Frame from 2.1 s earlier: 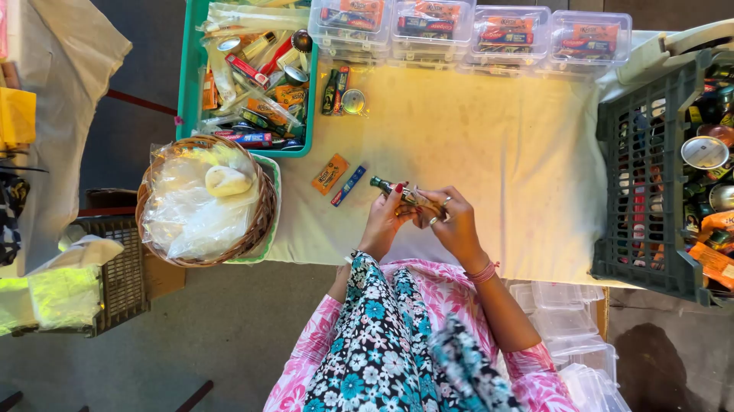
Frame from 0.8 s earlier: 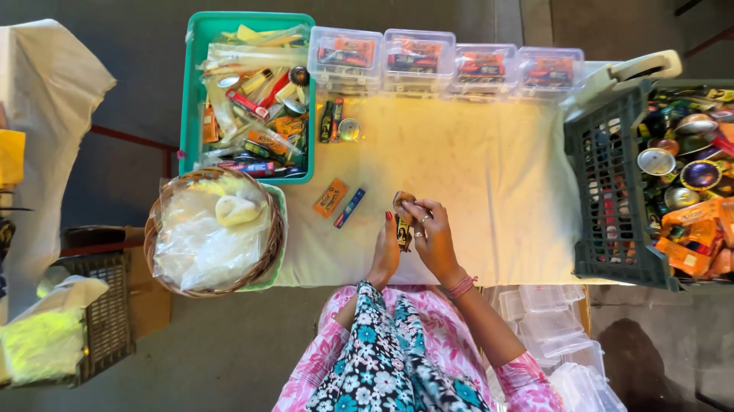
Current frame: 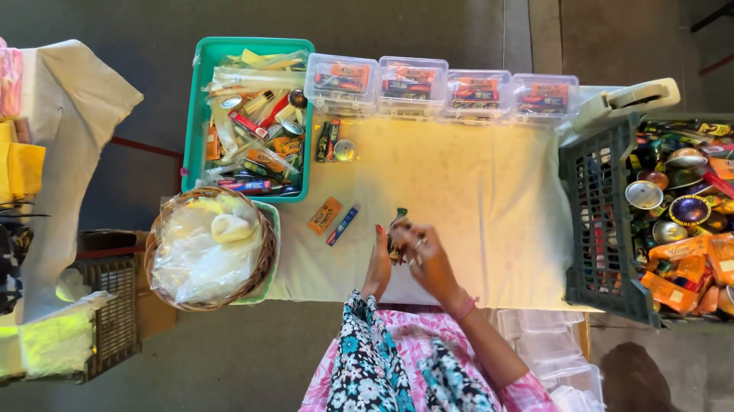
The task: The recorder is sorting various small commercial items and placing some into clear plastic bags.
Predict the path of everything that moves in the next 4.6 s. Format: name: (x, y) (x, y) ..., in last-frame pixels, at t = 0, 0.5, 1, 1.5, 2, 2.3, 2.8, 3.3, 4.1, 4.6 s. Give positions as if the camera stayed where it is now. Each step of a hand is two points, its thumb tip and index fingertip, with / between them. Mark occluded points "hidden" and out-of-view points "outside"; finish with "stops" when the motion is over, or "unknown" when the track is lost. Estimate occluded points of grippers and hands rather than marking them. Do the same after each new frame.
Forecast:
small dark green bottle: (398, 235) (404, 234) (387, 219) (418, 219) (405, 228) (397, 217) (403, 226) (413, 227) (405, 237) (388, 221)
small brown wiping cloth: (400, 231) (416, 200) (385, 224) (427, 220) (415, 204) (396, 226) (413, 223) (425, 207) (403, 209) (400, 225)
left hand: (378, 227)/(405, 229) (390, 222)/(409, 232) (363, 210)/(386, 214) (409, 225)/(420, 225) (398, 219)/(404, 237) (387, 217)/(401, 228) (393, 217)/(406, 208) (415, 233)/(420, 218) (398, 221)/(412, 222) (377, 213)/(400, 208)
right hand: (410, 247)/(400, 233) (420, 211)/(417, 193) (388, 246)/(377, 227) (435, 217)/(434, 201) (418, 217)/(412, 197) (402, 240)/(393, 225) (414, 225)/(409, 213) (432, 212)/(425, 197) (413, 229)/(402, 208) (405, 232)/(398, 212)

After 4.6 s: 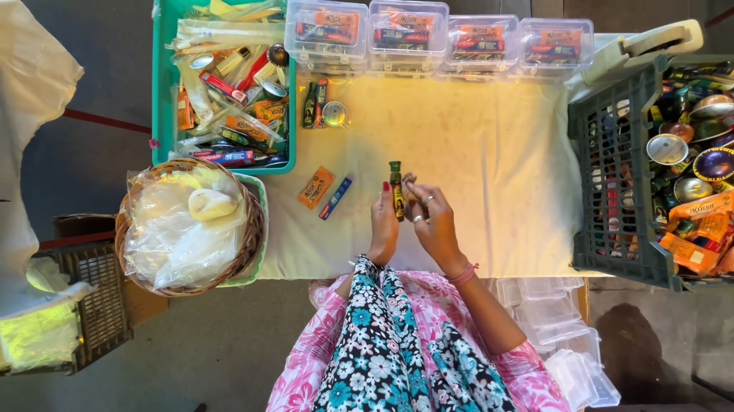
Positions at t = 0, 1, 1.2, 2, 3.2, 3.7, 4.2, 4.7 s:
small dark green bottle: (397, 192) (392, 191) (402, 192) (375, 191) (355, 192) stops
small brown wiping cloth: (411, 197) (423, 213) (420, 213) (453, 207) (459, 201) stops
small clear plastic bag: hidden hidden hidden hidden hidden hidden (135, 272) (375, 205)
left hand: (385, 184)/(409, 178) (403, 196)/(398, 184) (414, 201)/(411, 187) (384, 199)/(372, 186) (167, 199)/(138, 196) (183, 202)/(163, 210) (151, 216)/(145, 215) (348, 209)/(357, 207)
right hand: (417, 205)/(409, 183) (430, 208)/(430, 197) (418, 209)/(419, 201) (457, 201)/(463, 188) (417, 217)/(408, 217) (417, 218)/(408, 218) (417, 218)/(407, 218) (423, 202)/(398, 202)

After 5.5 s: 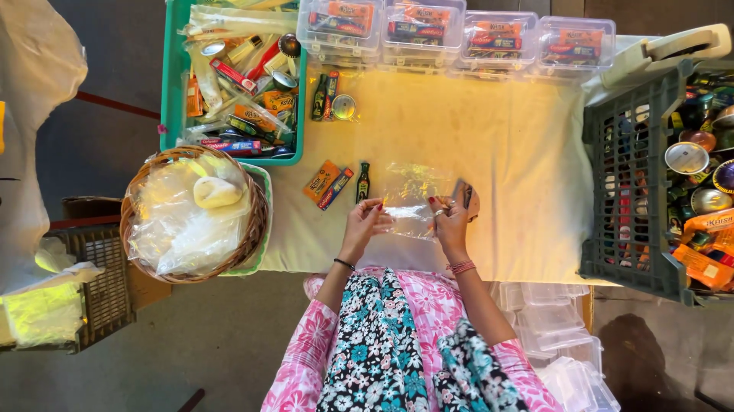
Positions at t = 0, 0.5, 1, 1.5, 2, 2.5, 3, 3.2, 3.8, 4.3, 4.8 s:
small dark green bottle: (362, 184) (362, 184) (364, 186) (416, 212) (431, 208) (451, 189) (438, 203) (435, 200) (455, 177) (453, 184) (438, 187)
left hand: (379, 205)/(382, 201) (384, 222)/(386, 217) (366, 205)/(355, 193) (406, 229)/(400, 221) (410, 227)/(397, 191) (401, 200)/(388, 179) (414, 199)/(403, 194) (407, 192)/(399, 182) (413, 193)/(407, 192) (407, 193)/(413, 193) (403, 186)/(410, 190)
right hand: (432, 199)/(431, 202) (440, 201)/(439, 203) (432, 215)/(457, 192) (428, 209)/(424, 211) (447, 203)/(450, 201) (463, 194)/(467, 188) (446, 207)/(448, 199) (450, 203)/(456, 194) (467, 178)/(473, 166) (467, 179)/(468, 166) (456, 186)/(455, 170)

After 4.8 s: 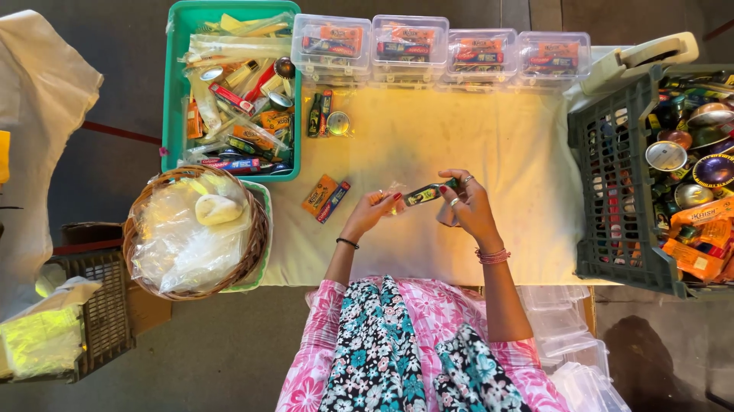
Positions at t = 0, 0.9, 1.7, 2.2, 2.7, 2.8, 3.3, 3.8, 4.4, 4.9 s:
small dark green bottle: (428, 193) (400, 212) (392, 216) (397, 219) (395, 218) (391, 221) (391, 222) (394, 236) (398, 223) (390, 221)
small clear plastic bag: (398, 200) (415, 211) (409, 208) (417, 207) (414, 206) (411, 209) (404, 223) (405, 233) (413, 235) (394, 246)
left hand: (395, 195)/(402, 199) (406, 195)/(417, 197) (404, 198)/(413, 194) (409, 199)/(416, 194) (404, 199)/(412, 194) (403, 204)/(410, 197) (393, 203)/(395, 199) (395, 209)/(404, 210) (399, 241)/(400, 237) (399, 241)/(395, 233)
right hand: (444, 190)/(442, 176) (412, 204)/(418, 188) (458, 205)/(463, 188) (465, 215)/(465, 196) (447, 188)/(443, 168) (444, 191)/(439, 170) (409, 207)/(410, 192) (407, 222)/(405, 212) (423, 205)/(418, 205) (355, 204)/(346, 179)

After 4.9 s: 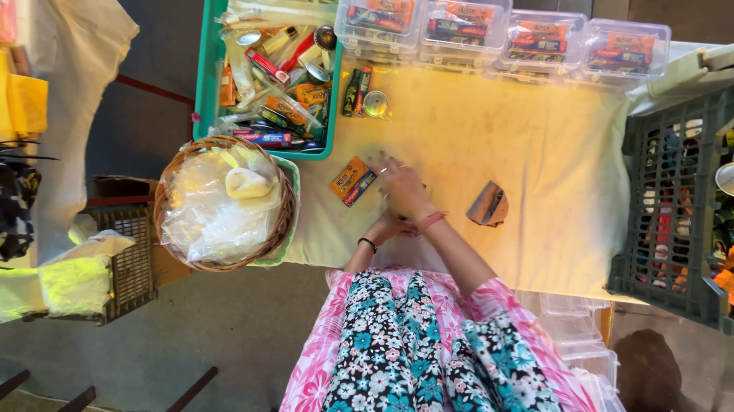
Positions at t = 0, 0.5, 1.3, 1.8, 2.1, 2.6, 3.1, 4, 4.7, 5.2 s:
small dark green bottle: (415, 209) (406, 206) (394, 187) (391, 180) (390, 182) (390, 182) (390, 182) (391, 182) (418, 186) (404, 202)
blue and red toothpaste box: (359, 188) (396, 182) (462, 182) (463, 181) (461, 182) (452, 188) (438, 194) (397, 193) (425, 195) (418, 213)
small clear plastic bag: (415, 235) (416, 229) (406, 199) (399, 183) (400, 185) (400, 184) (400, 189) (398, 191) (422, 190) (417, 205)
left hand: (421, 230)/(418, 222) (418, 225)/(417, 221) (397, 206)/(382, 183) (424, 212)/(420, 182) (417, 212)/(416, 204) (418, 197)/(408, 197) (423, 204)/(416, 202) (388, 204)/(362, 192) (409, 201)/(378, 185) (412, 220)/(419, 214)
right hand: (382, 189)/(376, 162) (405, 195)/(405, 178) (469, 191)/(467, 191) (470, 192)/(466, 191) (468, 194)/(467, 190) (463, 197)/(466, 187) (453, 189)/(445, 184) (416, 190)/(421, 184) (442, 181)/(439, 177) (438, 195)/(449, 190)

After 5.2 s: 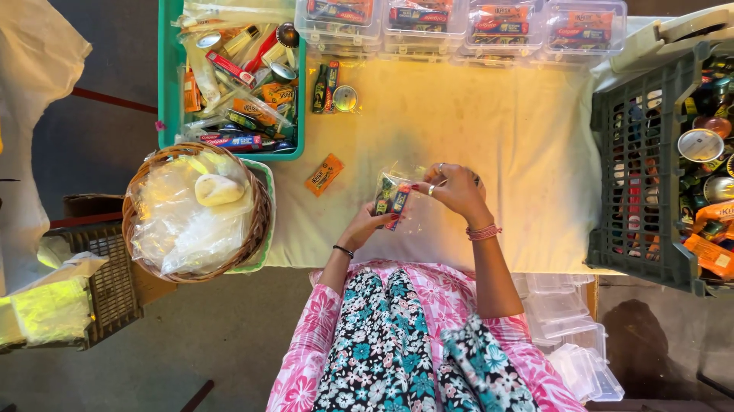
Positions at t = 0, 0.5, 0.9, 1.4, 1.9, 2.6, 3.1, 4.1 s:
blue and red toothpaste box: (397, 206) (389, 197) (396, 196) (397, 202) (402, 205) (401, 212) (404, 212) (395, 188)
orange soap packet: (325, 174) (325, 174) (325, 177) (398, 159) (441, 163) (431, 193) (421, 206) (420, 191)
small clear plastic bag: (398, 199) (392, 201) (397, 197) (394, 201) (398, 203) (403, 206) (406, 205) (400, 181)
left hand: (395, 215)/(401, 208) (394, 214)/(400, 212) (382, 211)/(383, 204) (401, 215)/(397, 213) (400, 222)/(403, 211) (398, 227)/(406, 217) (395, 221)/(402, 210) (394, 196)/(399, 183)
right hand: (416, 187)/(428, 181) (388, 172)/(396, 165) (333, 206)/(311, 181) (397, 172)/(400, 152) (448, 171)/(451, 150) (439, 186)/(434, 178) (429, 200)/(429, 194) (432, 181)/(438, 154)

